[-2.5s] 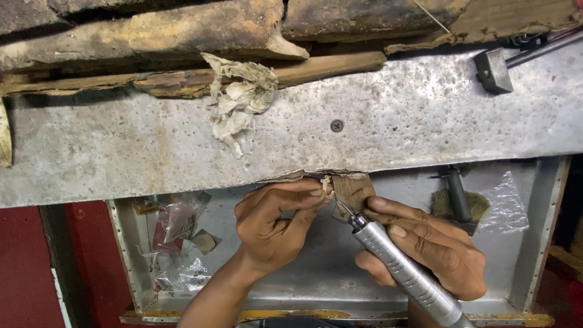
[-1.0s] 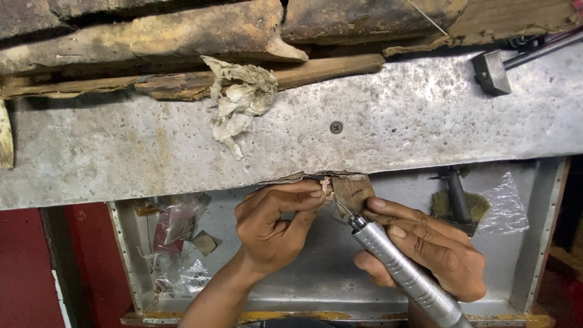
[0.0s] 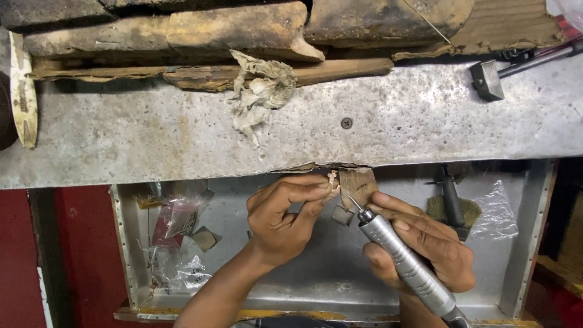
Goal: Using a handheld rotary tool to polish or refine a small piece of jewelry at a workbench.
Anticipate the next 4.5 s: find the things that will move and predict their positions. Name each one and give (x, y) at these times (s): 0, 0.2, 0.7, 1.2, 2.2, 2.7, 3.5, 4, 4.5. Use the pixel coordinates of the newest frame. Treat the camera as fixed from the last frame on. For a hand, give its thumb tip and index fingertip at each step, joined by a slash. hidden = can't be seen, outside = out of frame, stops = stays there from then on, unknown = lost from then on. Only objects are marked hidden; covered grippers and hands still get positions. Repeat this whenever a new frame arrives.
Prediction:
silver rotary tool handpiece: (406, 262) (404, 262) (405, 260) (405, 262) (405, 262) (406, 262) (419, 274) (397, 289) (402, 272)
small rose-gold jewelry piece: (332, 180) (333, 180) (334, 181) (334, 181) (333, 182) (333, 181) (338, 214) (338, 223) (329, 191)
left hand: (326, 195)/(324, 191) (327, 196)/(323, 192) (327, 197)/(324, 191) (328, 197)/(323, 190) (327, 197)/(323, 192) (331, 198)/(324, 193) (329, 223)/(327, 216) (336, 229)/(339, 209) (319, 197)/(320, 182)
right hand: (367, 250)/(393, 223) (363, 250)/(388, 222) (360, 246)/(386, 222) (359, 255)/(387, 218) (358, 255)/(386, 221) (362, 248)/(389, 224) (381, 279)/(407, 235) (357, 287)/(387, 244) (361, 270)/(395, 239)

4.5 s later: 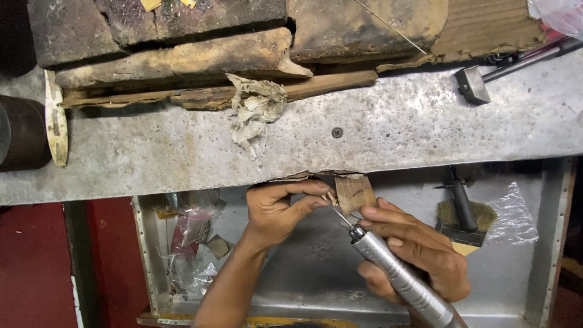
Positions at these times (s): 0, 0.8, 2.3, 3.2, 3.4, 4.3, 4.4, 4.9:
silver rotary tool handpiece: (400, 275) (393, 272) (385, 269) stops
right hand: (361, 274)/(391, 243) (353, 268)/(385, 238) (343, 266)/(371, 230) stops

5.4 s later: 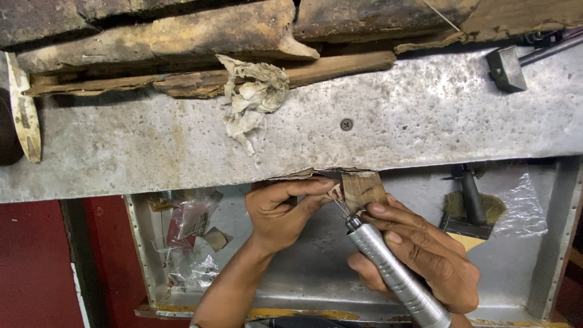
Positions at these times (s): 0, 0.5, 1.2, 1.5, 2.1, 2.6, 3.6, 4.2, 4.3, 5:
silver rotary tool handpiece: (396, 272) (410, 275) (405, 270) stops
right hand: (350, 265)/(385, 232) (366, 273)/(400, 233) (358, 265)/(388, 227) (359, 264)/(386, 227) (361, 267)/(385, 224) (358, 266)/(385, 223) (355, 265)/(387, 224) (357, 266)/(386, 225) (360, 267)/(387, 225) (355, 263)/(386, 225)

